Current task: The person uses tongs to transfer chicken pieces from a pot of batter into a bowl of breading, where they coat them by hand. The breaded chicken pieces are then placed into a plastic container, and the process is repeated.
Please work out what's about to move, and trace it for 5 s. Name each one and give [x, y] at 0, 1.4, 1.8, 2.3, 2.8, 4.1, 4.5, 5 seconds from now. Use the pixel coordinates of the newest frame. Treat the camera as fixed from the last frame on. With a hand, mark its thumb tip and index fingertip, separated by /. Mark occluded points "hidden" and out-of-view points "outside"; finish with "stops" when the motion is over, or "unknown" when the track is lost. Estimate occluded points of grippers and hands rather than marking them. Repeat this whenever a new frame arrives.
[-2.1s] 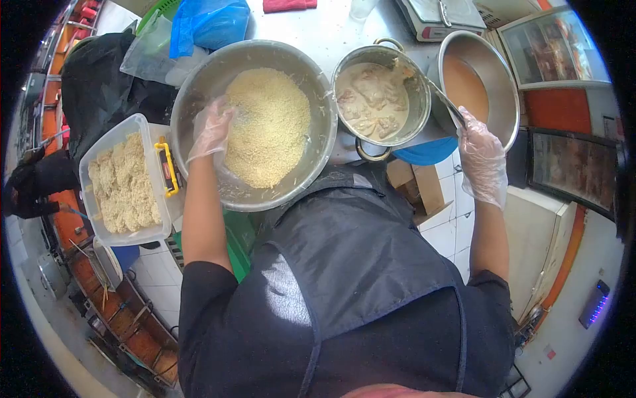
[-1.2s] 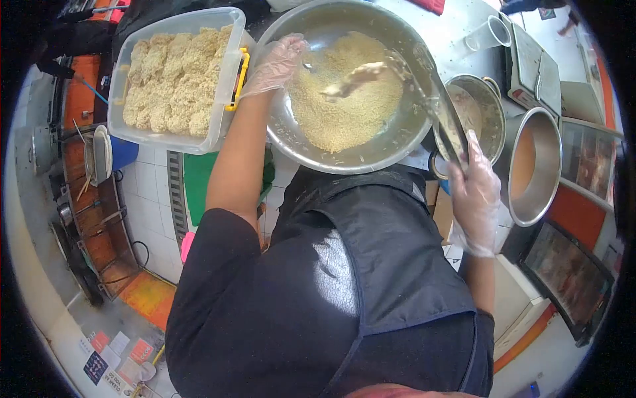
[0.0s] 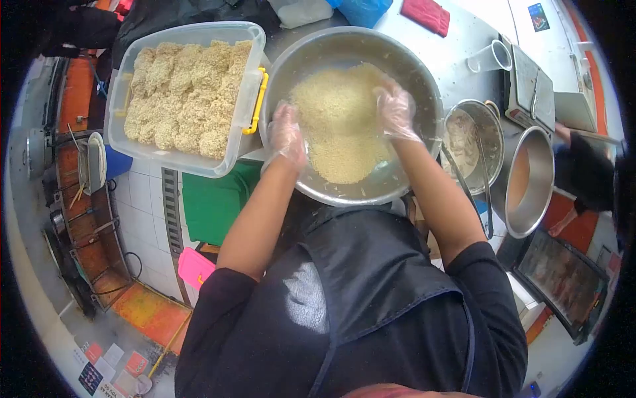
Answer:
chicken piece: hidden [344, 113] [334, 104] [340, 135] [343, 151] [392, 85] [152, 83] [180, 66]
left hand: [292, 106]/[287, 102] [300, 99]/[301, 95] [319, 125]/[327, 119] [334, 163]/[334, 157] [326, 167]/[316, 169] [312, 163]/[309, 156] [317, 167]/[309, 155] [312, 166]/[306, 153]
right hand: [387, 83]/[384, 80] [373, 121]/[359, 108] [359, 146]/[359, 141] [339, 133]/[334, 133] [340, 143]/[337, 148] [400, 74]/[398, 61] [120, 77]/[124, 60] [172, 68]/[167, 56]

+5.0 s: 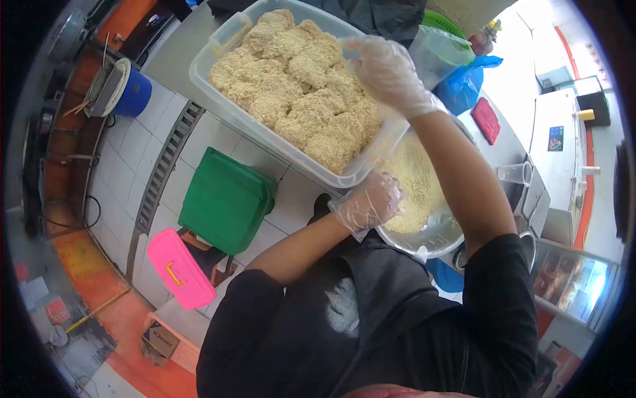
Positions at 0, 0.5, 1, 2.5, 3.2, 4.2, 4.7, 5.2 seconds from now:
metal tongs: hidden [487, 263] [512, 266] [514, 260] [509, 254] [499, 263] [503, 265] [490, 231]
chicken piece: hidden hidden hidden hidden [509, 228] [506, 231] [511, 233] [452, 185]
left hand: [399, 211]/[397, 198] [420, 250]/[412, 239] [458, 246]/[451, 237] [414, 201]/[407, 176] [442, 216]/[449, 193] [429, 218]/[444, 195] [428, 158]/[425, 130] [433, 153]/[412, 141]
right hand: [354, 61]/[350, 46] [480, 258]/[502, 243] [498, 285]/[509, 276] [508, 281]/[515, 269] [502, 288]/[508, 278] [490, 295]/[495, 287] [493, 300]/[497, 290] [483, 268]/[494, 253]

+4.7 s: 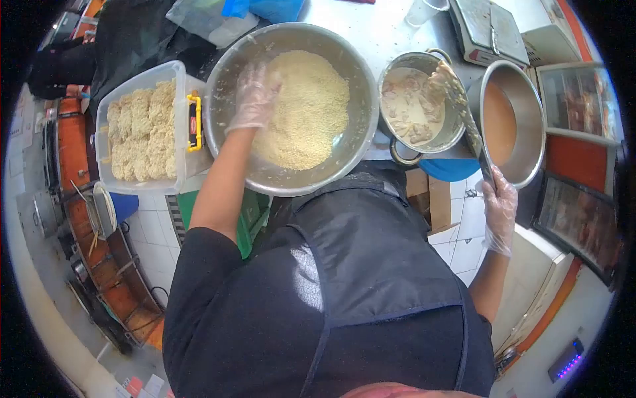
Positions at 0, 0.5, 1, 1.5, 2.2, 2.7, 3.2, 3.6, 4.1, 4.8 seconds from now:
metal tongs: [471, 127] [397, 100] [409, 131] stops
chicken piece: [440, 80] [292, 93] [292, 93] [286, 99] [283, 102] [291, 103] [297, 146] [288, 124] [275, 120] [258, 116]
left hand: [281, 81]/[261, 61] [266, 79]/[259, 80] [276, 98]/[269, 88] [261, 109]/[277, 102] [240, 115]/[260, 107] [235, 110]/[255, 109] [230, 105]/[252, 106] [254, 115]/[257, 119] [233, 127]/[249, 122] [272, 160]/[262, 163]
right hand: [484, 183]/[487, 164] [421, 153]/[430, 122] [326, 107]/[331, 78] [306, 105]/[311, 103] [291, 87]/[288, 83] [289, 78]/[286, 84] [303, 147]/[298, 132] [325, 115]/[322, 102] [318, 125]/[314, 121] [254, 121]/[255, 124]

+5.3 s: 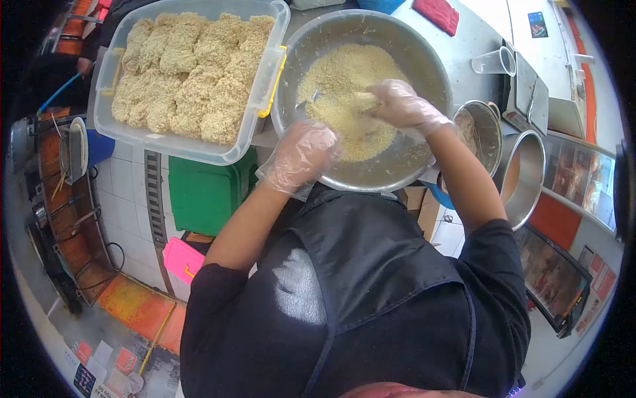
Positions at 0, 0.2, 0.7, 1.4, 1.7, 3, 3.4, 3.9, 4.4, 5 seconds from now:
chicken piece: [362, 103] [398, 81] [373, 116] [406, 114] [389, 133] [448, 73] [262, 2] [206, 46] [211, 35] [218, 39]
left hand: [335, 152]/[329, 146] [340, 149]/[331, 143] [343, 144]/[336, 138] [334, 129]/[330, 126] [332, 128]/[328, 125] [326, 129]/[322, 129] [326, 131]/[323, 129] [326, 131]/[322, 128] [333, 130]/[328, 120] [396, 181]/[385, 163]
right hand: [372, 112]/[370, 99] [407, 86]/[402, 82] [384, 117]/[380, 115] [406, 114]/[397, 112] [399, 131]/[392, 130] [461, 66]/[454, 62] [261, 2]/outside [207, 45]/[206, 24] [204, 55]/[199, 25] [477, 158]/[489, 141]

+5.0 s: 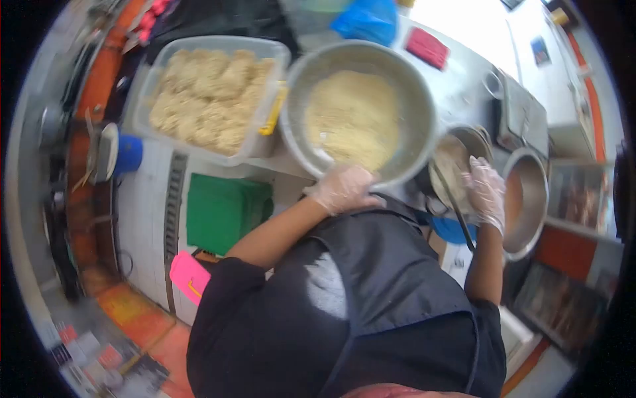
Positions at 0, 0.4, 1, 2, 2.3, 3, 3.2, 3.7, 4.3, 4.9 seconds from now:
metal tongs: [456, 204] [472, 184] [458, 185] [481, 170] [485, 177] [481, 207] [485, 196] [482, 188] [478, 189] [481, 203]
left hand: [377, 196]/[368, 181] [409, 190]/[401, 180] [336, 124]/[328, 102] [364, 138]/[353, 127] [366, 140]/[355, 129] [364, 138]/[354, 127] [361, 137]/[351, 127] [357, 135]/[346, 125] [356, 126]/[346, 117] [401, 164]/[414, 138]
right hand: [457, 173]/[470, 156] [487, 210]/[490, 200] [479, 204]/[478, 198] [493, 193]/[493, 191] [498, 206]/[497, 195] [504, 228]/[504, 212] [510, 218]/[509, 206] [505, 222]/[505, 207] [502, 222]/[502, 208] [495, 236]/[500, 222]

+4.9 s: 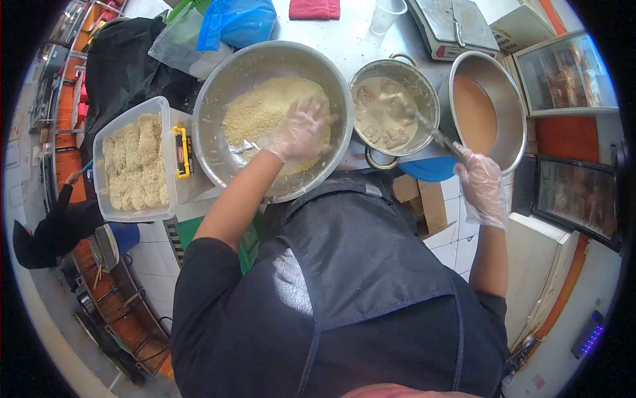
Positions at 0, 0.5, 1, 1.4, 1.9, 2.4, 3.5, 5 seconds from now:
metal tongs: [435, 133] [445, 121] [339, 116] [414, 118] [411, 139] stops
chicken piece: [397, 105] [419, 93] [280, 119] [264, 127] [264, 127] hidden [280, 133] [266, 131]
left hand: [323, 136]/[325, 103] [278, 123]/[271, 113] [241, 124]/[236, 114] [239, 125]/[237, 113] [264, 144]/[259, 136] [223, 124]/[227, 124] [242, 178]/[235, 185] [246, 157]/[245, 145]
right hand: [461, 166]/[460, 147] [465, 163]/[468, 147] [377, 152]/[375, 130] [405, 138]/[411, 108] [291, 150]/[302, 139] [291, 101]/[294, 100] [274, 126]/[276, 127] [273, 120]/[275, 113]

